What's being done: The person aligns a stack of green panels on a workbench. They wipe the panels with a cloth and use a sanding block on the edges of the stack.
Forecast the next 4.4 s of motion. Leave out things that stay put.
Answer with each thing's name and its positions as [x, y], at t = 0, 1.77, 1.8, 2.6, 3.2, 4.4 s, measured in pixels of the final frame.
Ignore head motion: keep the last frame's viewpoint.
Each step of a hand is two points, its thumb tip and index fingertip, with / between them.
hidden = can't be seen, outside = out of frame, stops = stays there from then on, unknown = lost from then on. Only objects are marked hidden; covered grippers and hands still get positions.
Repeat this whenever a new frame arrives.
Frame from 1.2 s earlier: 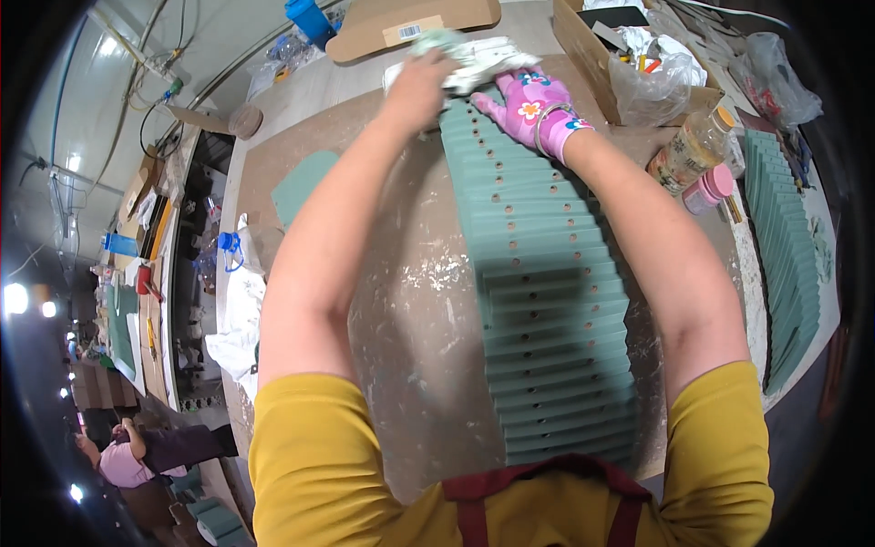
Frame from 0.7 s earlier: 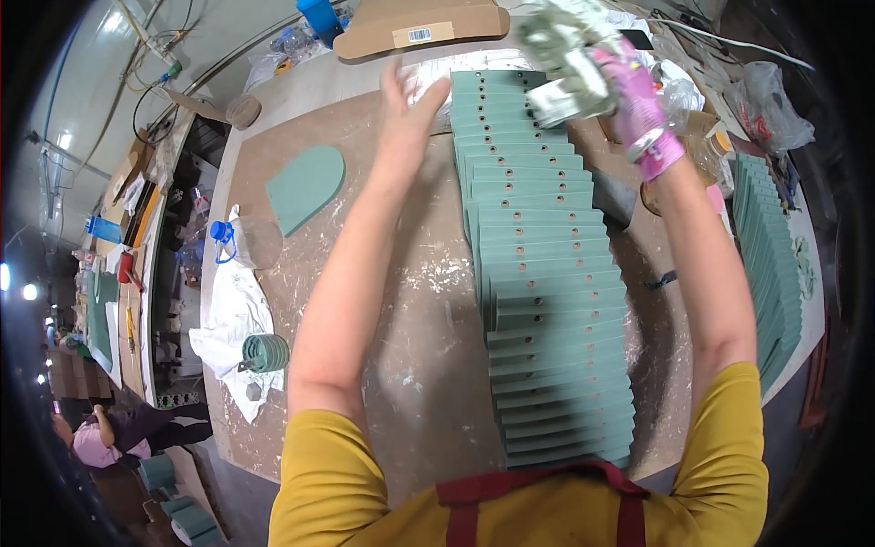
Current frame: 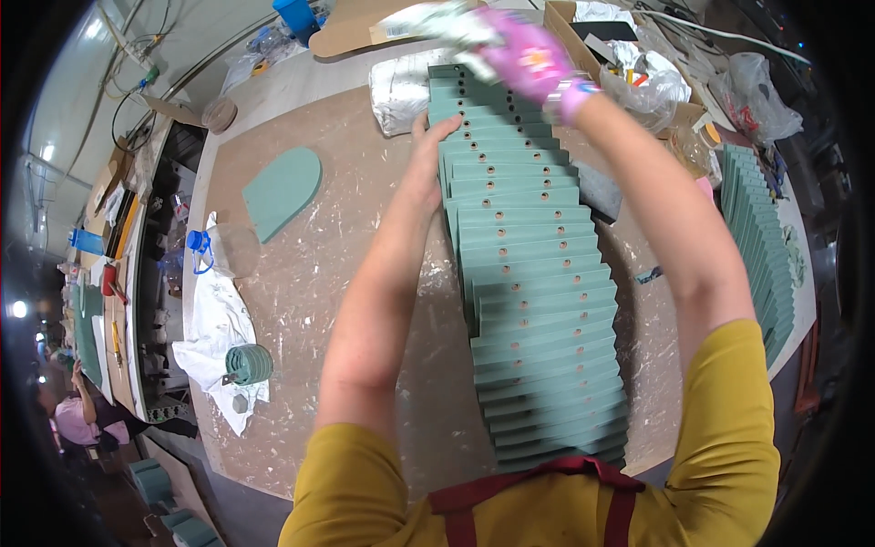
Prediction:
stack of green panels: [533, 267] [541, 264] [538, 265] [522, 268] [552, 238] [506, 257]
green-stained white cloth: [444, 30] [618, 148] stops
small gray sanding block: [241, 403] [241, 403] [241, 403] [241, 403] [241, 403] [476, 60]
left hand: [458, 117]/[443, 109] [431, 101]/[461, 107] [428, 106]/[459, 110] [359, 183]/[351, 166] [215, 395]/[215, 397] [482, 74]/[477, 61]
right hand: [483, 50]/[482, 17] [533, 88]/[511, 92] [527, 88]/[508, 93] [502, 90]/[498, 103] [538, 62]/[531, 67] [489, 86]/[497, 93]

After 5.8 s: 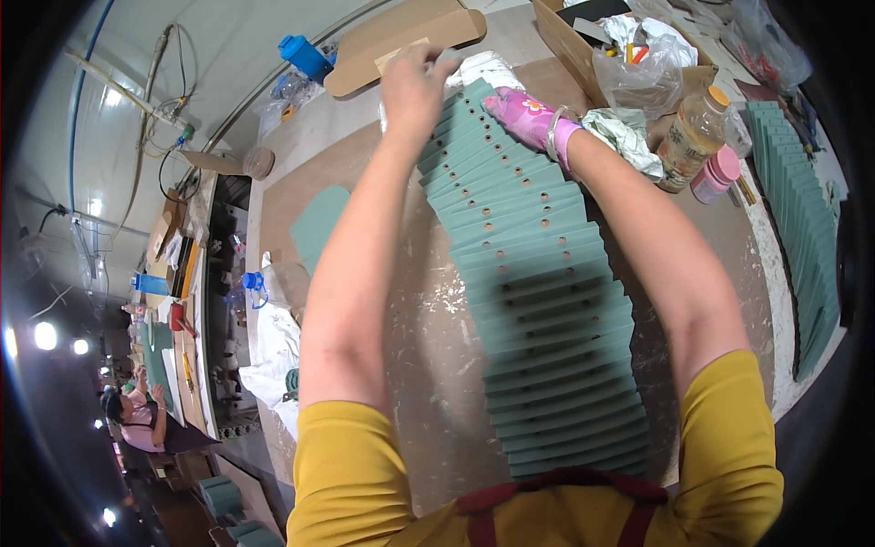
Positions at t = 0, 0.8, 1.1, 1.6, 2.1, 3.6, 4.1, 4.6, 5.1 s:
stack of green panels: [533, 273] [548, 277] [551, 278] [551, 278] [561, 262] [552, 278] [552, 288] [552, 301] [506, 331]
green-stained white cloth: [623, 139] [623, 139] [623, 139] [579, 104] [553, 126] [612, 150] stops
small gray sanding block: [448, 59] [222, 228] [255, 442] [269, 442] [287, 442] stops
left hand: [458, 65]/[445, 59] [215, 238]/[201, 224] [250, 446]/[250, 444] [292, 405]/[287, 396] [432, 131]/[450, 133] [398, 157]/[438, 149] [396, 207]/[434, 196] [458, 292]/[434, 237] [391, 354]/[372, 311]
right hand: [484, 100]/[494, 99] [497, 100]/[505, 98] [576, 129]/[584, 90] [605, 92]/[596, 75] [567, 132]/[565, 116] [505, 146]/[494, 133] [494, 139]/[486, 137] [477, 153]/[477, 141] [386, 227]/[417, 178]

